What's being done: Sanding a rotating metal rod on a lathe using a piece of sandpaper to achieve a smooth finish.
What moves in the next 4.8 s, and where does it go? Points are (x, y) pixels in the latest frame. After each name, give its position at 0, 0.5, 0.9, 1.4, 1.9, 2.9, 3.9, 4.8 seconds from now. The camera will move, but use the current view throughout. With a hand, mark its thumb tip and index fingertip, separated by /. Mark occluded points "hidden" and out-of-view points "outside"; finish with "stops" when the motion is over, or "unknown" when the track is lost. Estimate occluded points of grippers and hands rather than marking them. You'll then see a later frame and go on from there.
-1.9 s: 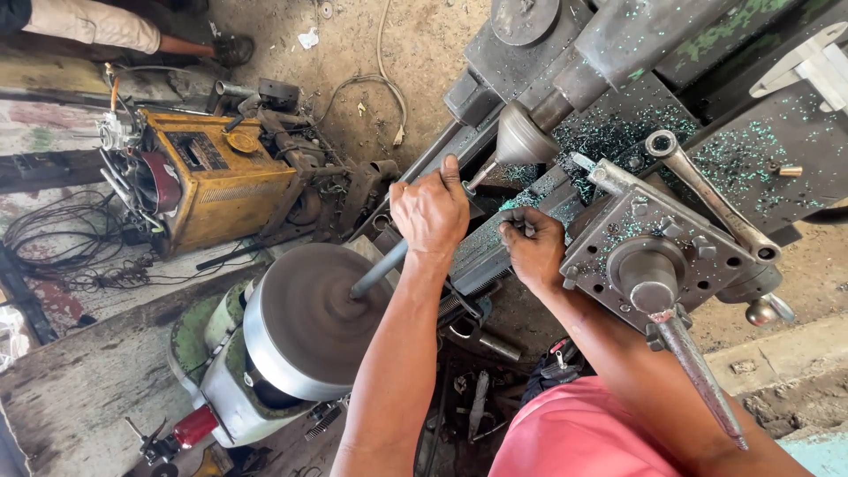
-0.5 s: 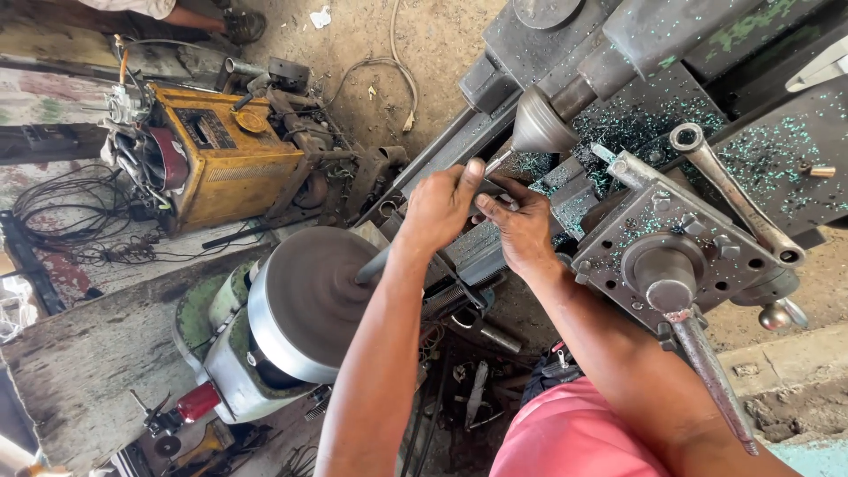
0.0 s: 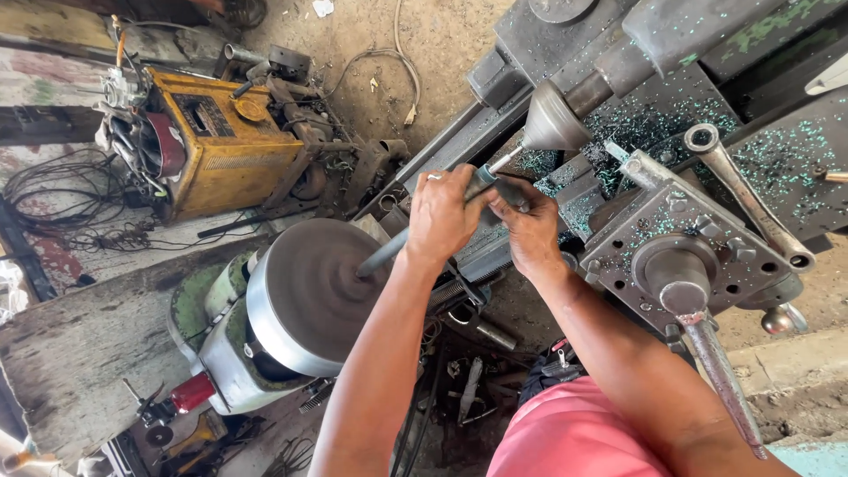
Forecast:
curled gray sandpaper sheet: (478, 183) (455, 276) (411, 228) (444, 228) (463, 195) hidden (417, 232) (368, 272)
brown sandpaper strip: (511, 195) (487, 252) (480, 267) (474, 283) (469, 296) (416, 417) hidden hidden
left hand: (497, 200)/(475, 184) (475, 285)/(422, 238) (469, 227)/(479, 225) (469, 216)/(482, 218) (470, 297)/(475, 284) (405, 416)/(429, 407) (483, 476)/outside outside
right hand: (486, 194)/(491, 180) (489, 254)/(479, 251) (415, 242)/(417, 217) (446, 246)/(451, 214) (465, 208)/(471, 191) (405, 249)/(411, 262) (438, 229)/(439, 240) (377, 272)/(385, 275)

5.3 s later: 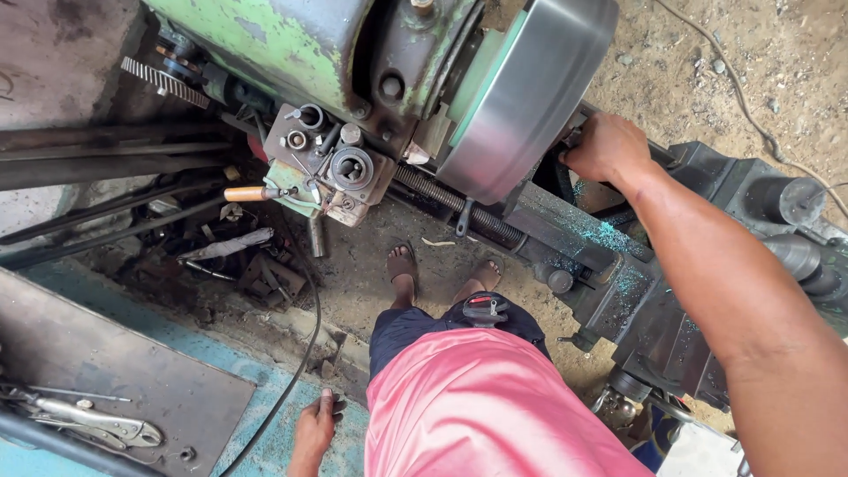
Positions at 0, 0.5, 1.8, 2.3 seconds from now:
curled gray sandpaper sheet: (602, 154) (632, 170) hidden (622, 171)
left hand: (327, 389)/(339, 397) (334, 379)/(344, 390) (349, 356)/(352, 374) (343, 391)/(354, 413)
right hand: (567, 160)/(588, 161) (627, 193)/(649, 172) (649, 185)/(648, 206) (643, 190)/(641, 200)

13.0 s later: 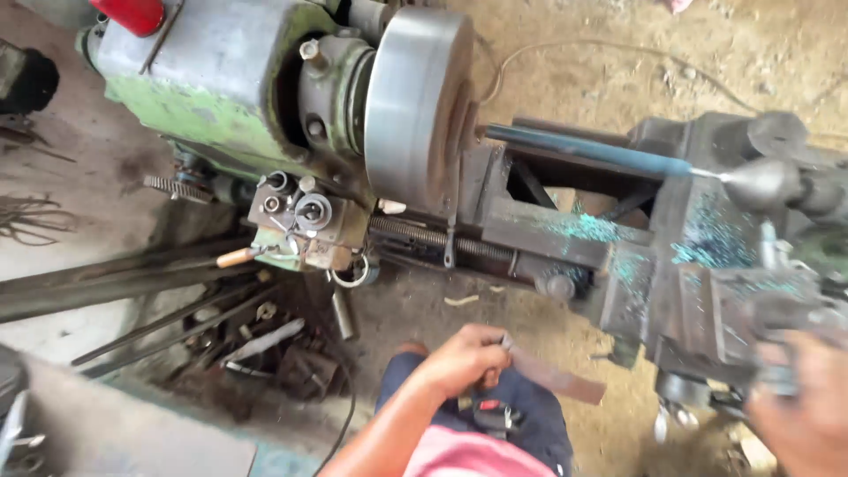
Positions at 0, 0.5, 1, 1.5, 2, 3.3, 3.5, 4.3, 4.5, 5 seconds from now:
curled gray sandpaper sheet: (776, 371) (702, 350) (719, 235) (763, 167) (756, 166) (746, 162) (745, 160) (745, 147) (745, 151) (741, 144)
brown sandpaper strip: (554, 375) (634, 323) (679, 212) (705, 184) (702, 180) (698, 176) (697, 176) (695, 168) stops
left hand: (503, 360)/(498, 364) (605, 288)/(606, 295) (679, 202)/(674, 212) (688, 183)/(679, 187) (677, 180)/(672, 187) (669, 180)/(667, 184) (668, 181)/(667, 185) (670, 175)/(660, 186) stops
right hand: (748, 352)/(763, 345) (642, 346)/(666, 336) (685, 231)/(696, 223) (714, 178)/(722, 175) (704, 169)/(712, 171) (696, 165)/(706, 168) (697, 163)/(706, 166) (685, 148)/(701, 150) (685, 152)/(701, 154) (686, 143)/(701, 146)

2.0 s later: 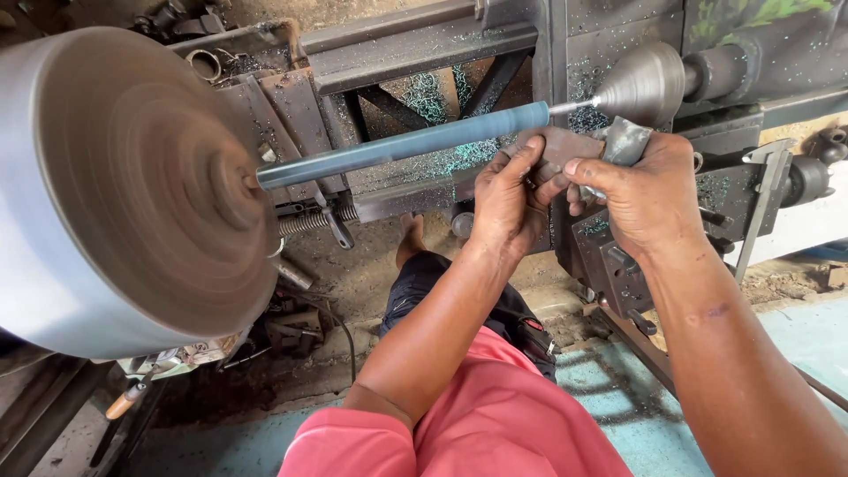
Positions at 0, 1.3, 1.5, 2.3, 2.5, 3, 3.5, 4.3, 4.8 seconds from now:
curled gray sandpaper sheet: (621, 146) (609, 140) (608, 139) (603, 137) (604, 138) (596, 139) stops
brown sandpaper strip: (564, 152) (559, 143) (558, 143) (552, 143) stops
left hand: (537, 143)/(534, 145) (529, 136)/(529, 137) stops
right hand: (561, 163)/(571, 159) (551, 153)/(562, 157) (550, 152)/(562, 157) (528, 154)/(549, 146) (531, 155)/(551, 147) (527, 153)/(548, 144) (535, 154)/(553, 147) stops

